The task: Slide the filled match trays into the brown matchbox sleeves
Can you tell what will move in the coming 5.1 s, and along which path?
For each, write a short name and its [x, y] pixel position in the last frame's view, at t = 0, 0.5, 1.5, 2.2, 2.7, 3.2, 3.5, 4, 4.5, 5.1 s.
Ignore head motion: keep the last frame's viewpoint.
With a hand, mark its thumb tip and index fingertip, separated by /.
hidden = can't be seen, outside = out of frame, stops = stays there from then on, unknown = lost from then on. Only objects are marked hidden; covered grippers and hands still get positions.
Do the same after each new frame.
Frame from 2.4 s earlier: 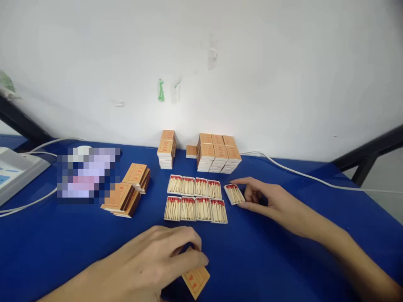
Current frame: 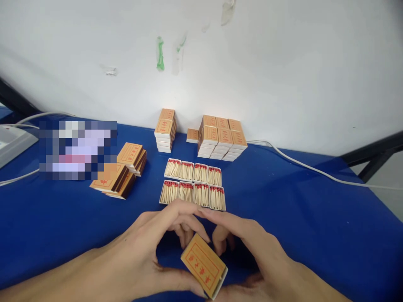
brown matchbox sleeve: [204, 265] [198, 293] [253, 177] stops
brown matchbox sleeve: [130, 154] [130, 154] [129, 154] [138, 151] [152, 181] [151, 179] [151, 178] [158, 181] [184, 239] [184, 238]
filled match tray: [217, 198] [217, 198] [217, 198] [217, 198] [218, 200] [226, 210] [226, 210] [232, 200] [213, 246] [215, 245]
left hand: [205, 301]/[209, 217] outside/[208, 216] [135, 152]/[125, 145] [138, 153]/[132, 146] [161, 182]/[166, 172] [158, 183]/[154, 176] [158, 184]/[155, 176] [163, 183]/[163, 173] [187, 237]/[197, 226] [185, 238]/[197, 223]
right hand: outside/[207, 212] outside/[188, 280] [240, 183]/[251, 170] [223, 212]/[223, 206] [226, 211]/[223, 212] [237, 222]/[238, 218] [215, 220]/[232, 202] [229, 204]/[236, 196] [211, 263]/[212, 234] [212, 258]/[213, 230]

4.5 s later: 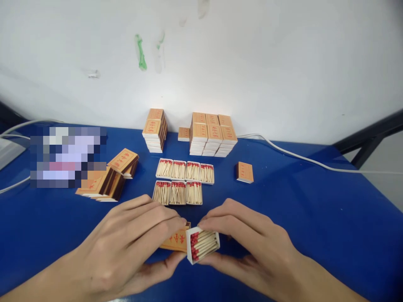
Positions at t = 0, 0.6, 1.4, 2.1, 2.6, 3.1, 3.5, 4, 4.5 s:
brown matchbox sleeve: [176, 239] [175, 238] [176, 241] [177, 243] [178, 244] [175, 239] [183, 256] [187, 283] [200, 261]
filled match tray: [203, 244] [205, 243] [207, 244] [205, 241] [205, 242] [202, 240] [207, 260] hidden hidden
left hand: [177, 237]/[186, 226] [176, 238]/[186, 222] [177, 243]/[188, 224] [177, 243]/[187, 230] [182, 243]/[191, 228] [183, 244]/[190, 225] [192, 270]/[203, 242] outside/[195, 231] [191, 291]/[198, 211]
right hand: [201, 261]/[201, 232] [202, 256]/[202, 228] [204, 257]/[205, 231] [203, 246]/[199, 235] [203, 248]/[197, 231] [202, 253]/[196, 223] [196, 292]/[195, 230] outside/[178, 265] outside/[193, 248]

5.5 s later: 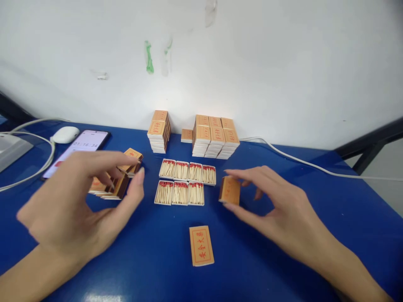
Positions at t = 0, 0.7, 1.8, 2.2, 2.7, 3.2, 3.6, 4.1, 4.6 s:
brown matchbox sleeve: [230, 190] [203, 247] [225, 206] [235, 195] stops
brown matchbox sleeve: [201, 246] hidden [215, 210] [226, 198] hidden hidden hidden [229, 196] [229, 196]
brown matchbox sleeve: [130, 157] [127, 159] [184, 256] [183, 248] [185, 243] [185, 237] [185, 237] [181, 226] [183, 231]
filled match tray: [209, 175] [209, 175] [209, 175] [209, 175] [209, 175] [213, 181] [215, 196] [223, 232] [223, 235]
left hand: [133, 175]/[130, 155] [136, 159]/[123, 152] [186, 265]/[193, 247] [185, 257]/[195, 240] [185, 247]/[194, 234] [184, 242]/[193, 231] [184, 242]/[192, 231] [176, 230]/[187, 219] [178, 236]/[189, 223]
right hand: [229, 198]/[226, 174] [206, 258]/[189, 226] [226, 220]/[213, 192] [234, 205]/[223, 180] [225, 191]/[217, 182] [229, 190]/[224, 191] [236, 200]/[228, 202] [243, 233]/[230, 227] [244, 238]/[221, 217]

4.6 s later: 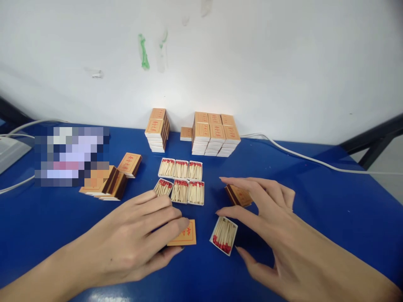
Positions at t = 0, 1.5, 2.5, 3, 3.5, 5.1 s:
brown matchbox sleeve: [183, 232] [187, 243] [200, 301] [243, 212] [250, 189] [241, 187]
filled match tray: [224, 236] [213, 244] hidden hidden hidden hidden
filled match tray: [162, 189] [162, 189] [162, 189] [162, 189] [160, 192] [208, 242]
left hand: [178, 237]/[189, 224] [183, 249]/[193, 241] outside/[213, 249] [166, 208]/[174, 183] [163, 200]/[165, 179] [184, 251]/[187, 239]
right hand: [247, 239]/[223, 217] [212, 248]/[222, 238] outside/[187, 278] [240, 229]/[235, 192] [250, 205]/[242, 175] [216, 259]/[209, 224]

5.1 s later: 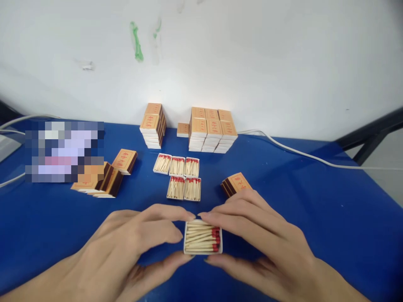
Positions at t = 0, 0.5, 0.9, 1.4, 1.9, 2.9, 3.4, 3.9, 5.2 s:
brown matchbox sleeve: [88, 178] [88, 178] [123, 203] [167, 234] [170, 239] [177, 293] [179, 294] [187, 292] [243, 186]
filled match tray: [203, 238] [207, 220] [209, 213] [202, 235] [202, 238] hidden hidden hidden hidden
right hand: [211, 255]/[204, 220] [217, 228]/[213, 208] [217, 220]/[214, 202] [211, 248]/[206, 220] [210, 256]/[204, 224] outside/[178, 269] outside/[168, 282] outside/[180, 266] [247, 206]/[229, 175]

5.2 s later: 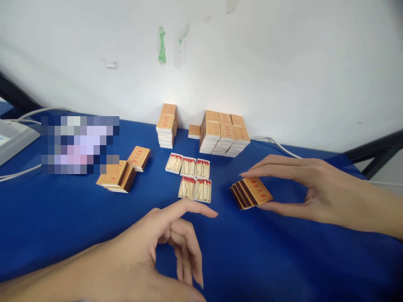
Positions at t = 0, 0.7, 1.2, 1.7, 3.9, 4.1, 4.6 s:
brown matchbox sleeve: [242, 195] [243, 198] [240, 195] [185, 130] hidden hidden hidden
brown matchbox sleeve: [236, 197] [236, 200] [233, 197] [181, 134] hidden hidden hidden
brown matchbox sleeve: [248, 193] [250, 196] [249, 193] [192, 125] hidden hidden hidden
brown matchbox sleeve: [257, 190] [260, 195] [260, 190] [200, 119] hidden hidden hidden
left hand: outside/[214, 215] outside/[212, 215] outside/[211, 215] [204, 294]/[202, 224] [204, 297]/[206, 236] [200, 293]/[206, 242] [199, 289]/[203, 258]
right hand: [261, 209]/[243, 178] [250, 211]/[227, 178] [244, 210]/[225, 175] [181, 145]/[177, 125] [189, 132]/[194, 137] [196, 129]/[191, 138] [191, 135]/[195, 139]

